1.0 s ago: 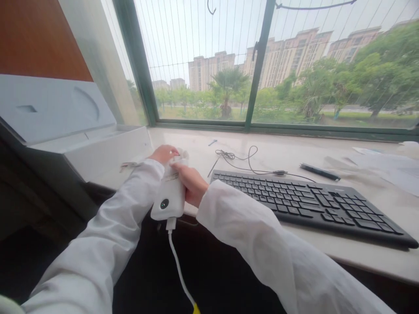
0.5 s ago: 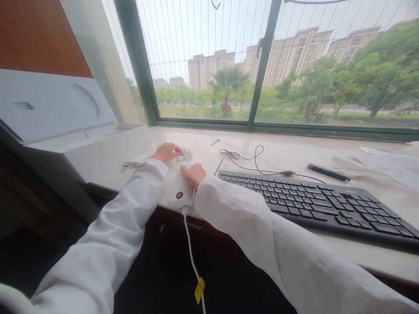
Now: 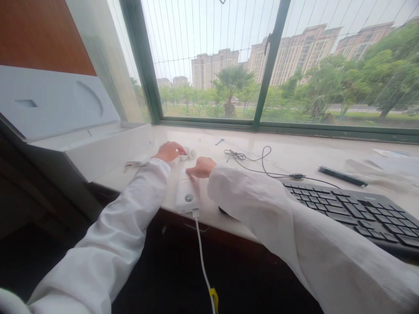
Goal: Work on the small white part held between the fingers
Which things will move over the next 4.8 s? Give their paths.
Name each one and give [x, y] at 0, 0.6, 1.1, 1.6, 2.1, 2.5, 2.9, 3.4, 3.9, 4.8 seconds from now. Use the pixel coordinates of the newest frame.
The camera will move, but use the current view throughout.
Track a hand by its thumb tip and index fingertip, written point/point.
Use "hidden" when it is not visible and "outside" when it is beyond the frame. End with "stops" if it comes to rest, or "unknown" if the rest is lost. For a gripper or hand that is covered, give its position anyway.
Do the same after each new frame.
small crumpled white wipe: [191, 154] [190, 152] [187, 153] [190, 141] [196, 143] [197, 143] [197, 143] [198, 142] [200, 144] [203, 143]
left hand: [183, 153]/[184, 153] [179, 153]/[182, 151] [182, 155]/[184, 154] [184, 143]/[187, 142] [194, 144]/[193, 140] [193, 143]/[193, 143] [194, 145]/[193, 143] [193, 142]/[193, 142] [196, 145]/[195, 143] [195, 145]/[195, 143]
right hand: [189, 172]/[194, 171] [196, 158]/[196, 151] [187, 154]/[189, 152] [188, 141]/[191, 143] [194, 146]/[193, 145] unknown

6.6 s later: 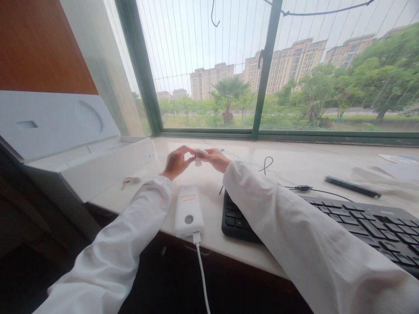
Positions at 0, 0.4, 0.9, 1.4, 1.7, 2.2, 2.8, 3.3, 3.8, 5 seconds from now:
small crumpled white wipe: [200, 155] [200, 155] [201, 161] [200, 165] [199, 168] [200, 156] [198, 154] [201, 153] stops
tiny dark and silver part: [196, 154] [196, 153] [187, 151] [188, 152] [189, 153] [193, 154] [194, 154] stops
left hand: [196, 158]/[194, 155] [196, 157]/[194, 155] [188, 151]/[186, 149] [188, 152]/[187, 151] [189, 153]/[187, 151] [194, 156]/[192, 154] [195, 155]/[194, 154] stops
right hand: [195, 154]/[195, 157] [195, 152]/[197, 156] [204, 163]/[201, 160] unknown

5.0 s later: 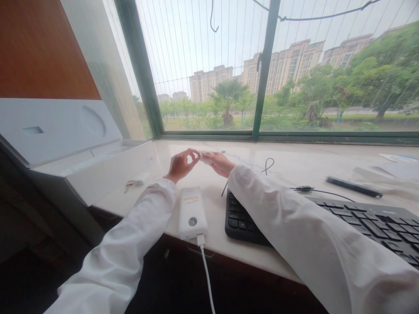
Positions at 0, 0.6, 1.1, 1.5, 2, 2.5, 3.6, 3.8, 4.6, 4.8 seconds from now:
right hand: [200, 154]/[199, 155] [201, 154]/[206, 161] [202, 153]/[202, 157] [200, 157]/[201, 158] [203, 152]/[203, 157] [202, 150]/[201, 159] [201, 157]/[201, 159] [199, 160]/[199, 162] [202, 156]/[205, 158] [203, 159]/[205, 156]

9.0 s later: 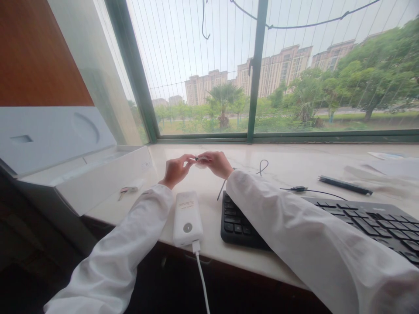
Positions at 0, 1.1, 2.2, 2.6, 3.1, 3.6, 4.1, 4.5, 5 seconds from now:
right hand: [198, 161]/[197, 159] [203, 151]/[203, 153] [198, 161]/[196, 163] [199, 159]/[196, 161] [198, 159]/[194, 162] [202, 160]/[199, 162] [204, 156]/[201, 156] [203, 158]/[200, 158] [202, 159]/[200, 161]

